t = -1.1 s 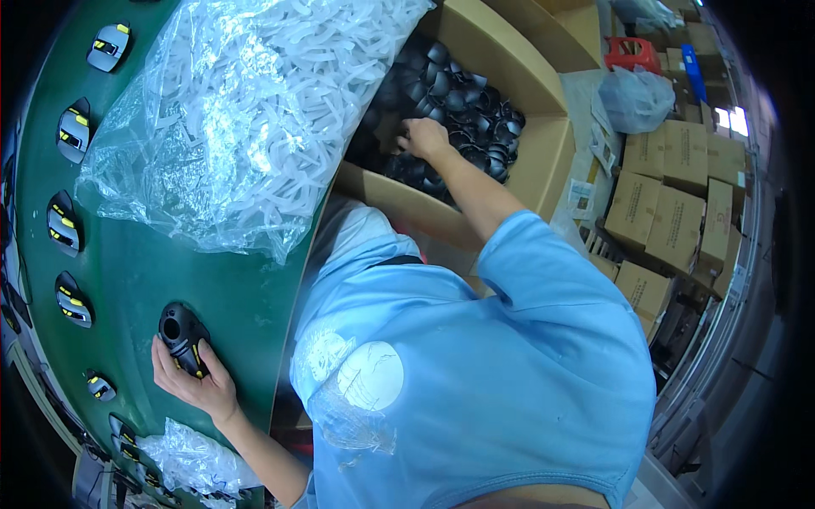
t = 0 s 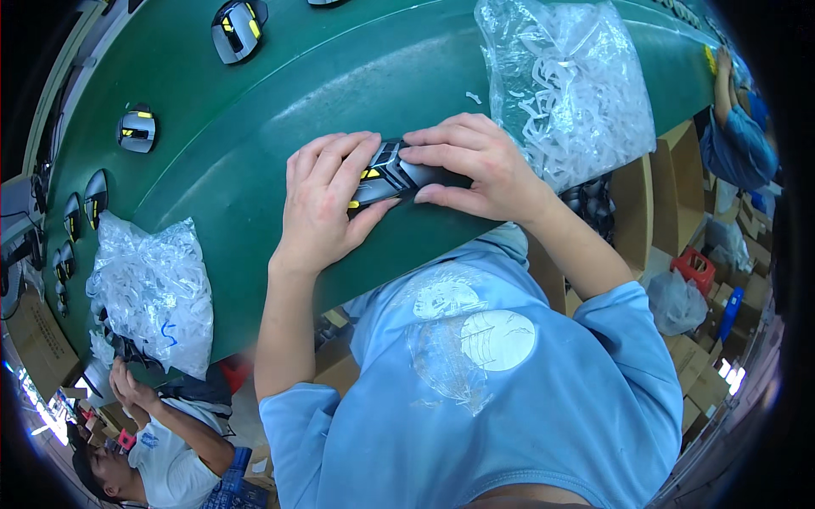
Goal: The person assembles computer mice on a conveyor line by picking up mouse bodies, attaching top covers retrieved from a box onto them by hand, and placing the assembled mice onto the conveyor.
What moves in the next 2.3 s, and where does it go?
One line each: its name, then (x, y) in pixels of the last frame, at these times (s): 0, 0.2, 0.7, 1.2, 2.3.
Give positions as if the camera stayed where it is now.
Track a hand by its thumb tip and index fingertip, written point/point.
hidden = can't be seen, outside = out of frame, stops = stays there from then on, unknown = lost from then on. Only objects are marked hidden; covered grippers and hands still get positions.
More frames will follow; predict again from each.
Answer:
dark grey mouse top cover: (420, 171) (419, 171) (415, 166) (414, 164) (402, 158)
left hand: (383, 199)/(376, 136) (384, 200)/(379, 138) (385, 197)/(374, 134) (386, 197)/(376, 137) (411, 184)/(388, 126)
right hand: (422, 191)/(409, 155) (424, 194)/(403, 146) (423, 195)/(400, 143) (421, 195)/(404, 138) (426, 167)/(410, 143)

